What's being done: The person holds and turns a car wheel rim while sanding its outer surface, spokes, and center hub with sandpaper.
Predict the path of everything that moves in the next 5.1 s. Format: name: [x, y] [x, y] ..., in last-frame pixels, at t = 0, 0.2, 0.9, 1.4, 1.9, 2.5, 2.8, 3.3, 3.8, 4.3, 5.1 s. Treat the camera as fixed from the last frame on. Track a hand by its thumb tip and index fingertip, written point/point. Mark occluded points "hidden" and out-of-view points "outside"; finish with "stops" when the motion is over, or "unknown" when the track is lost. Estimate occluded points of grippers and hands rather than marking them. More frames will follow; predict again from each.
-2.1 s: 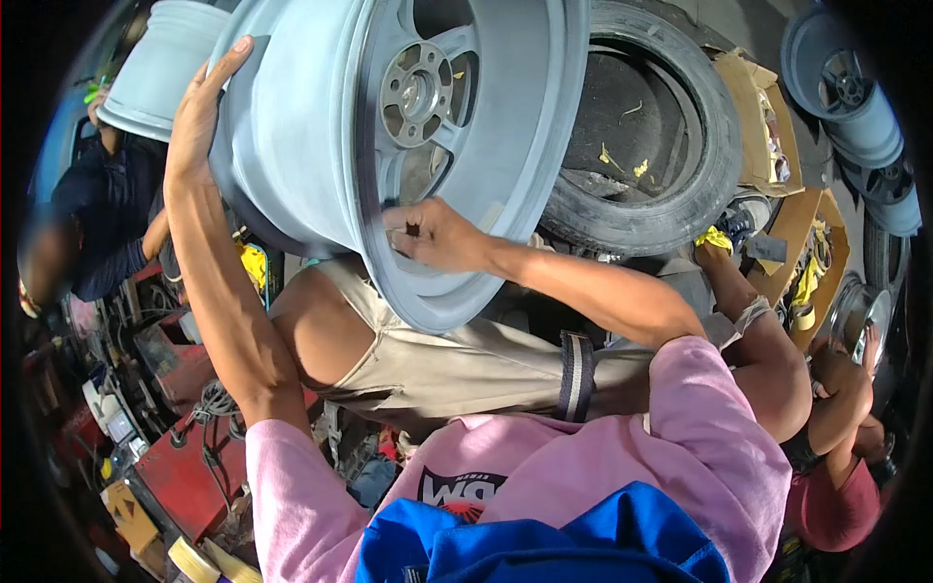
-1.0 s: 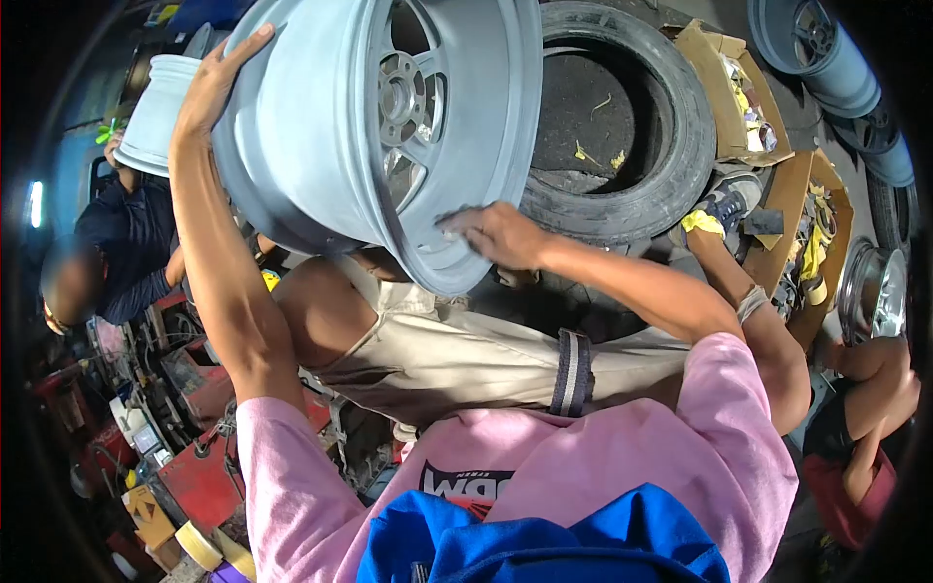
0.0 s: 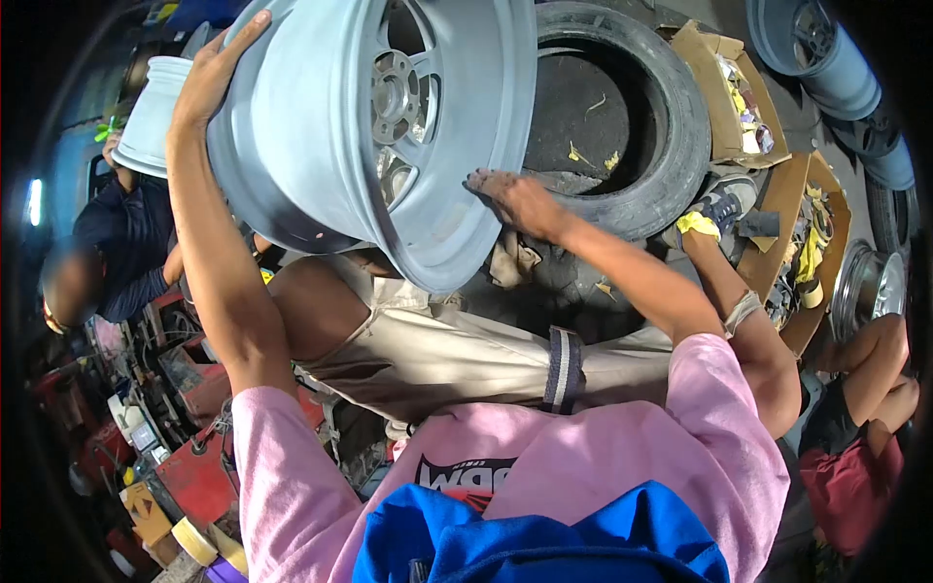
light grey six-spoke wheel rim: [373, 117] [370, 121] [455, 72] [504, 94] [495, 219] [512, 101] [568, 129] [616, 92] [635, 90] [587, 85] [592, 82]
small piece of sandpaper: [474, 184] [451, 224] [815, 272] [820, 315] [821, 372] [827, 418] [802, 291] [751, 272] [713, 260] [686, 253] [611, 277]
left hand: [254, 26]/[246, 35] [255, 25]/[261, 27] outside outside [505, 184]/[512, 144] [390, 75]/[374, 73] [482, 77]/[458, 75] [483, 71]/[460, 72] [458, 77]/[468, 108] [415, 41]/[412, 55] [575, 31]/[585, 27]
right hand: [501, 198]/[472, 181] [480, 226]/[455, 218] [806, 276]/[809, 272] [760, 332]/[761, 318] [834, 376]/[827, 352] [828, 419]/[822, 409] [805, 303]/[785, 287] [760, 160]/[750, 178] [769, 187]/[757, 184] [682, 213]/[674, 240] [600, 291]/[600, 278]

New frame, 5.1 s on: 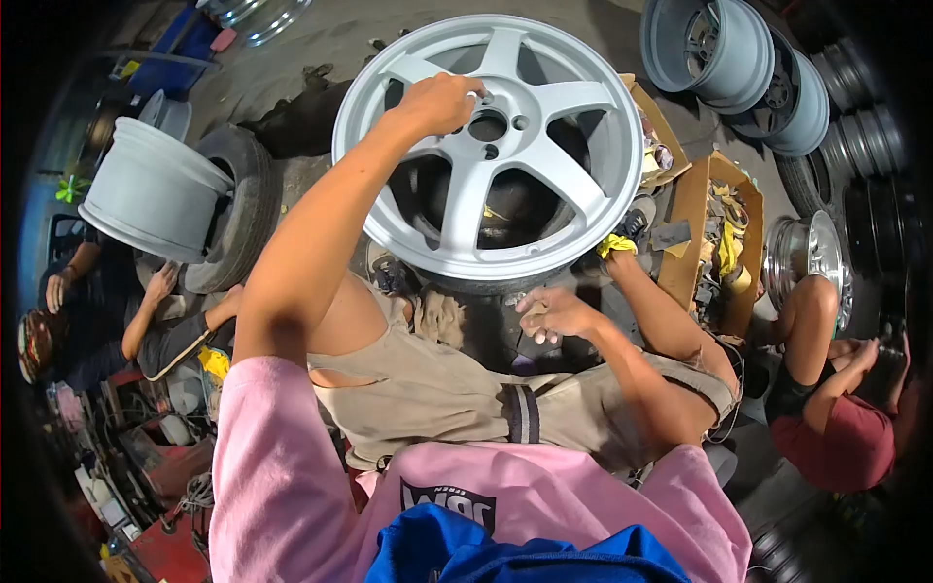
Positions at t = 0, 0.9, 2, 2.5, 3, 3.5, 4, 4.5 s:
small piece of sandpaper: [531, 309] [521, 305] [542, 246] [505, 269] [337, 188] [636, 181] [453, 17] [389, 41]
left hand: [469, 101]/[478, 96] [427, 77]/[417, 80] [380, 218]/[385, 217] [308, 197]/[327, 185] [301, 149]/[304, 146] [321, 270]/[324, 252] [355, 331]/[366, 313] [363, 310]/[369, 296]
right hand: [522, 322]/[521, 313] [519, 314]/[523, 310] [535, 258]/[548, 253] [509, 290]/[502, 273] [341, 203]/[339, 189] [623, 192]/[620, 178] [445, 24]/[454, 21] [384, 53]/[388, 44]

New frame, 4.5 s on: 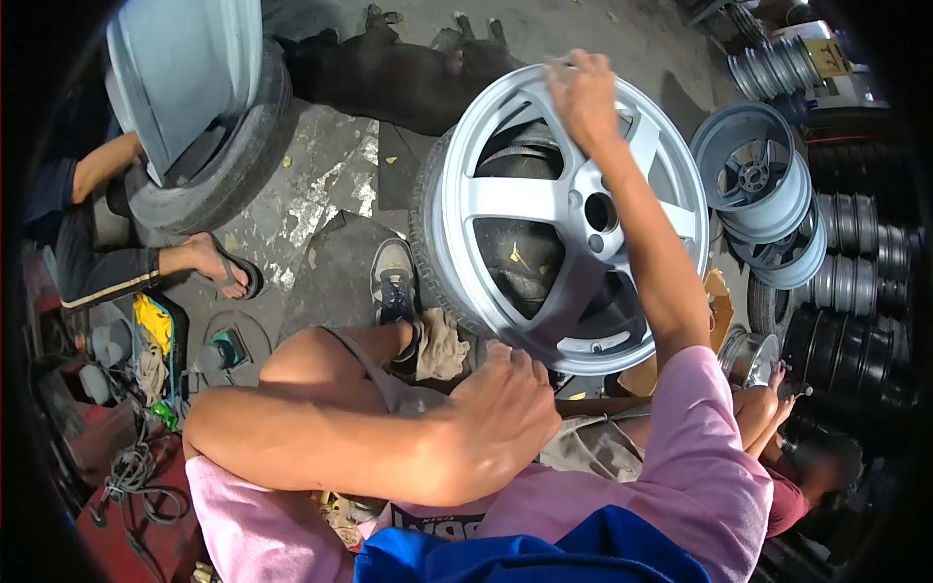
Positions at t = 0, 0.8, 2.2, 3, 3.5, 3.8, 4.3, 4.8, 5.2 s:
small piece of sandpaper: [560, 66] [559, 365] [563, 361] [712, 265] [683, 133] [712, 221] [460, 149] [493, 91] [553, 73]
left hand: [509, 421]/[508, 401] [519, 434]/[494, 423] [485, 334]/[488, 301] [472, 395]/[480, 337] [499, 409]/[513, 353] [477, 404]/[483, 343] [507, 405]/[509, 369] [512, 423]/[511, 384] [509, 420]/[518, 372]
right hand: [549, 76]/[553, 66] [549, 393]/[543, 375] [556, 380]/[557, 371] [712, 264]/[711, 263] [678, 138]/[678, 135] [706, 227]/[710, 229] [483, 172]/[460, 161] [503, 115]/[491, 99] [567, 62]/[558, 62]

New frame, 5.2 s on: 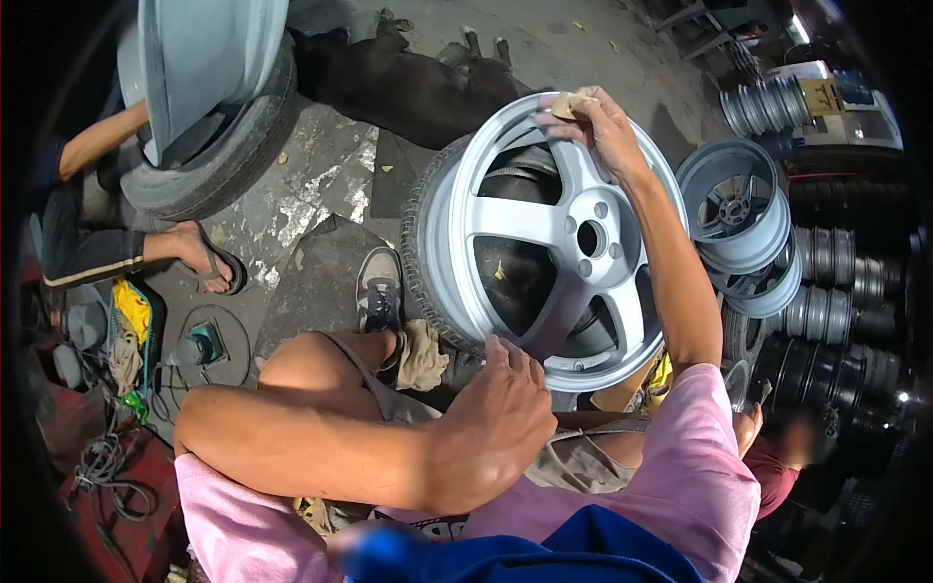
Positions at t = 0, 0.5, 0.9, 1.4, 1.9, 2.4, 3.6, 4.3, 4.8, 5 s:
light grey six-spoke wheel rim: [563, 239] [561, 240] [561, 242] [563, 240] [563, 239] [567, 238] [582, 246] [583, 244] [572, 247] [572, 247]
small piece of sandpaper: [566, 105] [534, 101] [514, 109] [475, 161] [520, 113] [666, 160] [619, 404] [534, 358] [585, 393] [576, 396]
left hand: [510, 430]/[519, 385] [518, 440]/[526, 396] [523, 443]/[540, 393] [535, 428]/[538, 391] [551, 427]/[568, 375] [516, 391]/[528, 361] [503, 346]/[478, 318] [484, 301]/[466, 283] [416, 223]/[406, 201] [424, 222]/[415, 203]
right hand: [581, 96]/[572, 95] [539, 116]/[529, 104] [523, 123]/[513, 112] [500, 176]/[475, 162] [531, 134]/[511, 114] [658, 156]/[658, 153] [617, 407]/[616, 403] [519, 383]/[518, 381] [578, 405]/[578, 397] [574, 397]/[574, 389]

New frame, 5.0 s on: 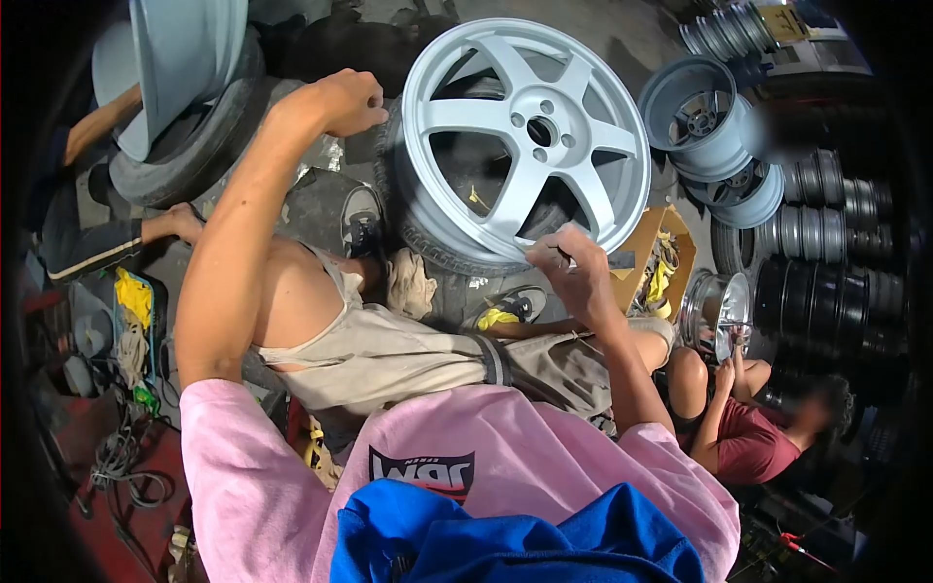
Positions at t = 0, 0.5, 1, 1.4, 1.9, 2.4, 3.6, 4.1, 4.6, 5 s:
small piece of sandpaper: [542, 252] [485, 223] [471, 226] [435, 188] [466, 208] [424, 160] [471, 205] [438, 158] [425, 131] [483, 214]
left hand: [377, 118]/[370, 110] [388, 120]/[378, 114] [381, 123]/[372, 117] [387, 120]/[377, 115] [372, 121]/[364, 116] [379, 127]/[370, 119] [370, 130]/[361, 125] [390, 129]/[380, 123] [397, 129]/[386, 123] [383, 127]/[373, 121]
right hand: [541, 253]/[540, 246] [487, 231]/[484, 223] [476, 234]/[468, 229] [432, 188]/[433, 181] [461, 217]/[462, 203] [425, 172]/[433, 169] [471, 208]/[475, 196] [438, 165]/[440, 160] [426, 137]/[434, 146] [481, 237]/[473, 220]

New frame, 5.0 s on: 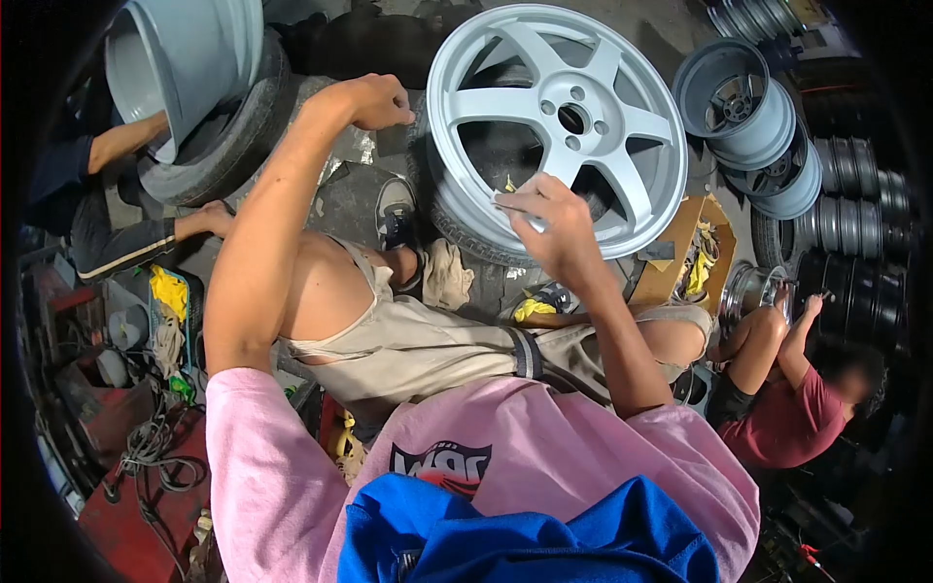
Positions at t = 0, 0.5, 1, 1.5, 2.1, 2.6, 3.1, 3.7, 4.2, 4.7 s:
small piece of sandpaper: [513, 204] [437, 115] [430, 84] [663, 259] [578, 233] [696, 181] [604, 245] [686, 167] [614, 35] [476, 172]
left hand: [409, 119]/[399, 114] [411, 115]/[403, 110] [398, 113]/[387, 110] [432, 159]/[442, 118] [472, 222]/[483, 203] [473, 213]/[464, 191] [472, 213]/[458, 189] [452, 218]/[446, 168] [480, 218]/[468, 180] [441, 138]/[411, 140]
right hand: [511, 228]/[504, 210] [432, 147]/[433, 127] [422, 102]/[429, 95] [650, 268]/[651, 261] [562, 260]/[561, 251] [691, 199]/[686, 199] [607, 269]/[607, 267] [685, 167]/[685, 169] [611, 34]/[616, 37] [503, 206]/[491, 195]

